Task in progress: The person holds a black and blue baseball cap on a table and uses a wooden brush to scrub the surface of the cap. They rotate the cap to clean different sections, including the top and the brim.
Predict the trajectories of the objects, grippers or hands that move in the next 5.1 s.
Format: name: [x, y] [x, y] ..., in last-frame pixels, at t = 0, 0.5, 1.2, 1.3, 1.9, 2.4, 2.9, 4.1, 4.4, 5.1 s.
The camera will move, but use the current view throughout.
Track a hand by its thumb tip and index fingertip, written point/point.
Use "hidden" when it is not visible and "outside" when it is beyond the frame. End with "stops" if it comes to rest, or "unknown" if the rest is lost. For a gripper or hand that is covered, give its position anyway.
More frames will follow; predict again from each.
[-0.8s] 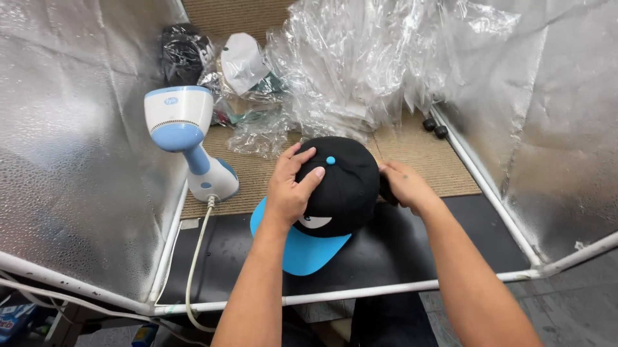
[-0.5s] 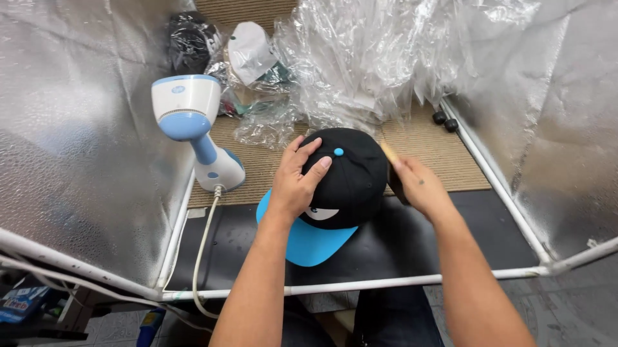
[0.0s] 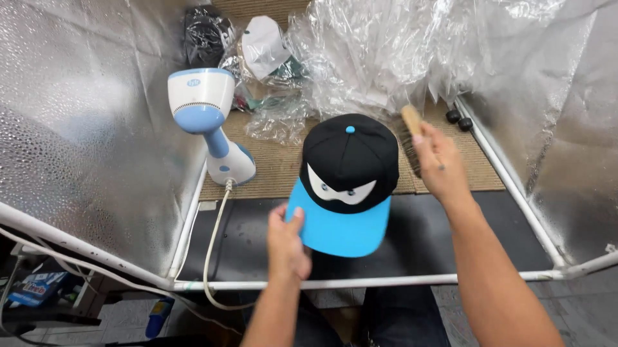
black and blue baseball cap: [346, 183] [362, 194] stops
wooden brush: [413, 138] [423, 128] [341, 222] [332, 222] [402, 236] [430, 216] [323, 224] [368, 235] [438, 199] [329, 228]
left hand: [299, 207]/[292, 202] [334, 235]/[326, 225] [319, 247]/[334, 231] [313, 246]/[338, 233] [328, 247]/[331, 234] [321, 242]/[322, 228] [347, 263]/[333, 232] [342, 253]/[344, 238] [339, 251]/[341, 234] [345, 252]/[341, 238]
right hand: [414, 137]/[416, 125] [421, 146]/[423, 129] [345, 245]/[341, 223] [331, 245]/[330, 221] [418, 259]/[410, 233] [435, 238]/[438, 220] [325, 245]/[324, 226] [383, 239]/[376, 229] [450, 212]/[445, 189] [338, 238]/[330, 220]

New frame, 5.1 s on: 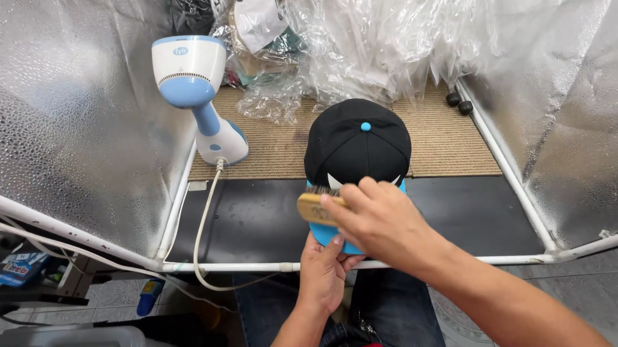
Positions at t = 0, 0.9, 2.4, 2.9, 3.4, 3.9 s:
wooden brush: [325, 207] [351, 171] [439, 181] [363, 143] [396, 132] [414, 171]
right hand: [334, 218]/[327, 199] [353, 199]/[368, 155] [451, 197]/[444, 170] [374, 168]/[384, 130] [410, 150]/[411, 125] [421, 173]/[424, 159]

